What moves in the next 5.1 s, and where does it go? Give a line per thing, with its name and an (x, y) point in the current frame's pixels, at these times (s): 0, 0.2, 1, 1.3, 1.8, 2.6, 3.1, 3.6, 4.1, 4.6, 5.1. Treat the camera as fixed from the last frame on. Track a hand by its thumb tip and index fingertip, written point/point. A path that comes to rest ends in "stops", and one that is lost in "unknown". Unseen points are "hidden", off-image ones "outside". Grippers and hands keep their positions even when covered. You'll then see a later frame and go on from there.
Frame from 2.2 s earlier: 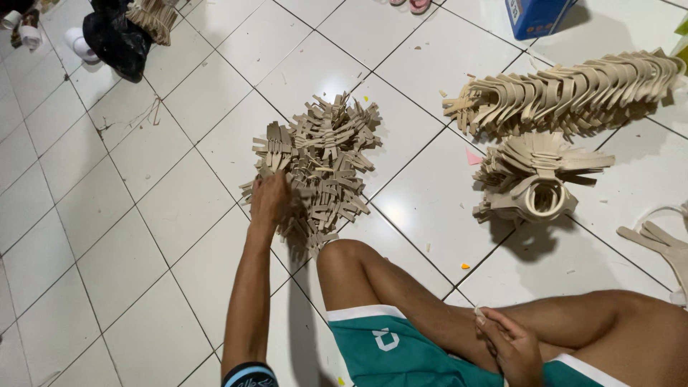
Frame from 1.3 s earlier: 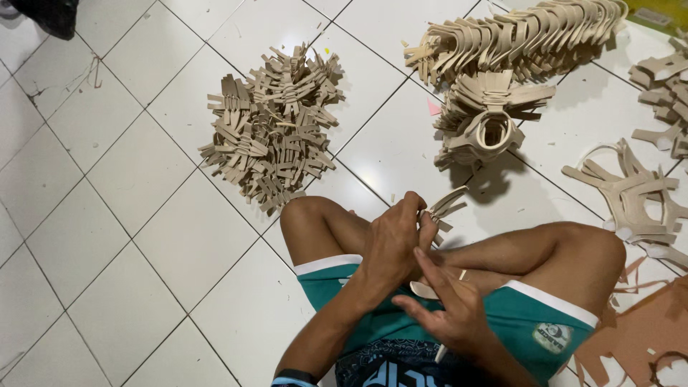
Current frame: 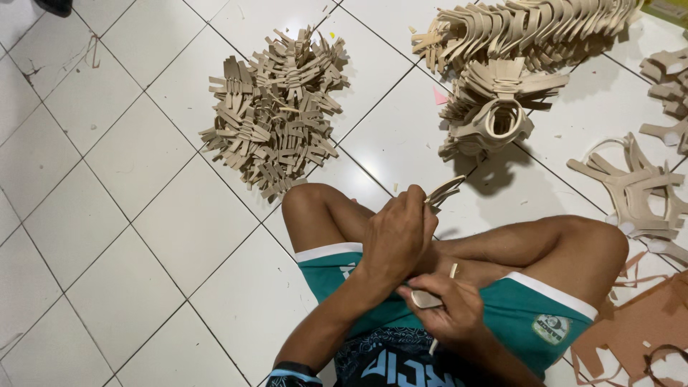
beige woven sandal upper: (443, 193) (445, 200) (412, 179) (430, 204) (425, 245) (414, 200) (425, 215) (418, 238) (424, 240) (428, 211) (446, 197)
beige sandal ankle strap: (429, 299) (443, 295) (458, 321) (458, 265) (468, 297) (463, 302) (463, 290) (475, 309) (467, 312) (459, 258) (450, 263)
left hand: (427, 208)/(417, 206) (432, 209)/(421, 204) (407, 207)/(399, 203) (417, 230)/(418, 215) (410, 244)/(411, 233) (415, 237)/(412, 218) (421, 249)/(422, 232) (417, 271)/(419, 250) (423, 273)/(424, 253) (422, 234)/(416, 224) (436, 255)/(448, 235)
right hand: (398, 293)/(414, 273) (385, 314)/(387, 278) (445, 269)/(429, 240) (431, 254)/(443, 212) (440, 242)/(436, 239) (448, 241)/(444, 229) (434, 250)/(435, 239) (428, 276)/(428, 265) (426, 282)/(429, 271) (427, 248)/(429, 231) (468, 219)/(463, 216)

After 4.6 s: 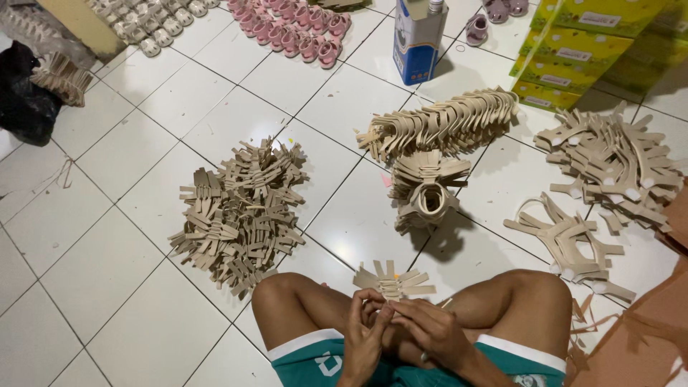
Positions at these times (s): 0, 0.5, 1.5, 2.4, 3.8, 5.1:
beige woven sandal upper: (391, 285) (406, 269) (394, 271) (432, 221) (435, 185) hidden
beige sandal ankle strap: (428, 328) (422, 335) (397, 311) (433, 268) (438, 204) hidden
short stack of nested beige sandal uppers: (427, 189) (427, 189) (427, 189) (427, 189) (431, 198) (417, 226)
left hand: (390, 308)/(383, 300) (407, 328)/(413, 305) (394, 306)/(401, 308) (392, 300)/(389, 281) (414, 228)/(419, 223) (364, 251)/(364, 248)
right hand: (397, 322)/(396, 304) (432, 286)/(427, 284) (408, 306)/(406, 297) (448, 260)/(448, 244) (426, 217)/(448, 188) (409, 264)/(437, 226)

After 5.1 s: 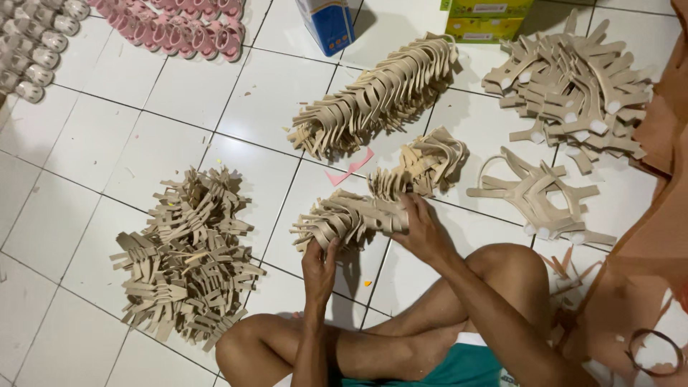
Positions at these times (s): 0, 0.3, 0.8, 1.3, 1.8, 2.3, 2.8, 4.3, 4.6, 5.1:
short stack of nested beige sandal uppers: (382, 199) (377, 199) (378, 194) (381, 193) (380, 197) (378, 198) (383, 174) (383, 170) (389, 167) (399, 168)
left hand: (335, 240)/(336, 236) (349, 245)/(337, 233) (361, 238)/(334, 230) (366, 230)/(338, 224) (350, 236)/(323, 231) (345, 235)/(325, 242) (328, 244)/(308, 258) (357, 194)/(342, 203) (360, 190)/(343, 195) (374, 199)/(364, 204)
right hand: (386, 237)/(404, 191) (374, 231)/(403, 182) (397, 199)/(408, 179) (390, 202)/(408, 180) (406, 196)/(416, 191) (410, 201)/(426, 191) (406, 164)/(420, 141) (404, 193)/(402, 170) (408, 189)/(403, 176) (439, 158)/(469, 138)

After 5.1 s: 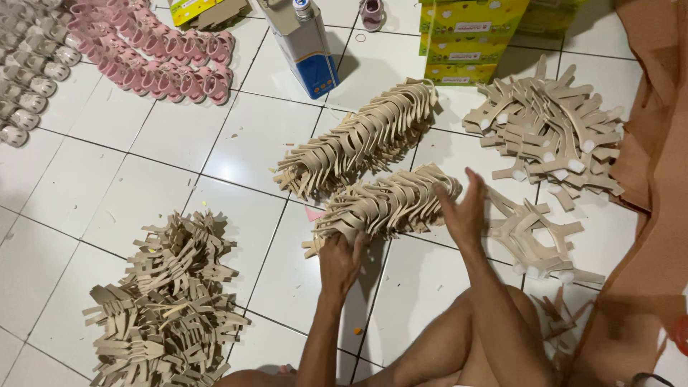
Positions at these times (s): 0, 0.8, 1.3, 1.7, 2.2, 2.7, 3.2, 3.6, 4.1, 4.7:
short stack of nested beige sandal uppers: (385, 204) (379, 198) (378, 193) (378, 193) (378, 193) (384, 193) (380, 194) (377, 190) stops
beige sandal ankle strap: hidden hidden hidden hidden hidden hidden (499, 204) (467, 233) (365, 289) (384, 302)
left hand: (362, 234)/(353, 239) (338, 221)/(337, 222) (319, 241)/(317, 242) (358, 296)/(357, 296) (331, 225)/(327, 225) (350, 200)/(353, 217) (328, 204)/(333, 225) (345, 312)/(343, 308) (342, 278)/(340, 277) (312, 272)/(297, 263)
right hand: (424, 192)/(452, 172) (388, 226)/(399, 199) (477, 227)/(480, 218) (477, 225)/(478, 210) (441, 208)/(446, 188) (358, 200)/(357, 188) (456, 225)/(461, 211) (460, 243)/(448, 226) (349, 292)/(343, 272) (369, 282)/(366, 273)

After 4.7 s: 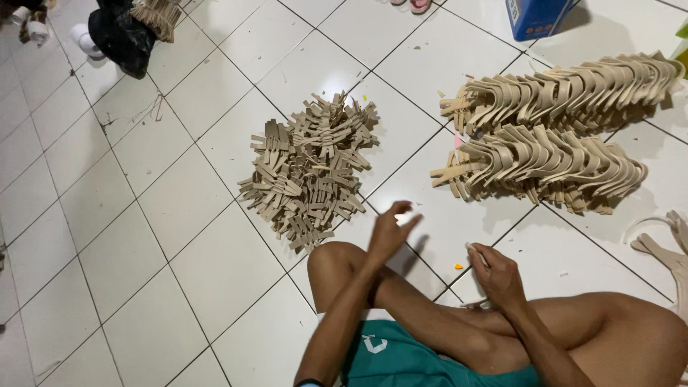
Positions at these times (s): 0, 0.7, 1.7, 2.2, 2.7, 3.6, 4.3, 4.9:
beige sandal ankle strap: (478, 277) (471, 304) (481, 334) (527, 357) (508, 359) (489, 353) (469, 331) (452, 285)
beige woven sandal upper: hidden (407, 199) (459, 237) (456, 259) (455, 279) (463, 266) (454, 245) (448, 247)
left hand: (423, 215)/(411, 201) (398, 185)/(396, 185) (455, 275)/(455, 255) (445, 289)/(449, 275) (446, 305)/(450, 292) (448, 286)/(443, 281) (461, 310)/(479, 287) (450, 291)/(447, 276)
right hand: (468, 253)/(469, 244) (452, 254)/(446, 247) (472, 265)/(468, 253) (463, 295)/(456, 284) (457, 313)/(465, 302) (453, 304)/(457, 288) (479, 266)/(470, 261) (494, 271)/(474, 264)

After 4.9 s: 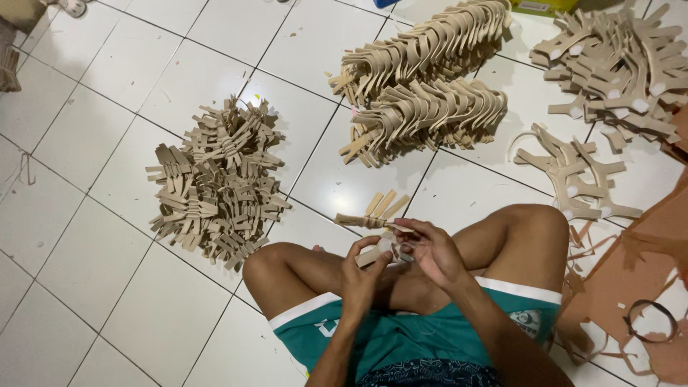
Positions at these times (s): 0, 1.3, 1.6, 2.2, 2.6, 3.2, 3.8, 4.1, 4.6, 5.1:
beige sandal ankle strap: (385, 250) (399, 247) (368, 216) (370, 140) hidden hidden hidden hidden hidden hidden
beige woven sandal upper: (374, 216) (393, 219) (352, 216) (364, 136) (355, 145) hidden hidden hidden hidden hidden
beige sandal ankle strap: hidden hidden hidden hidden (575, 181) (570, 176) (407, 243) (403, 227) (402, 223) (457, 221)
left hand: (387, 255)/(381, 243) (375, 244)/(372, 236) (373, 227)/(371, 223) (370, 133)/(371, 142) (357, 143)/(356, 150) (349, 233)/(347, 229) (375, 209)/(377, 206) (384, 203)/(385, 199) (395, 205)/(386, 202) (224, 188)/(220, 180)
right hand: (418, 224)/(401, 224) (409, 234)/(406, 222) (397, 229)/(393, 214) (387, 240)/(388, 233) (425, 218)/(425, 209) (590, 174)/(594, 150) (381, 219)/(378, 203) (391, 215)/(391, 204) (403, 214)/(401, 208) (453, 180)/(448, 178)

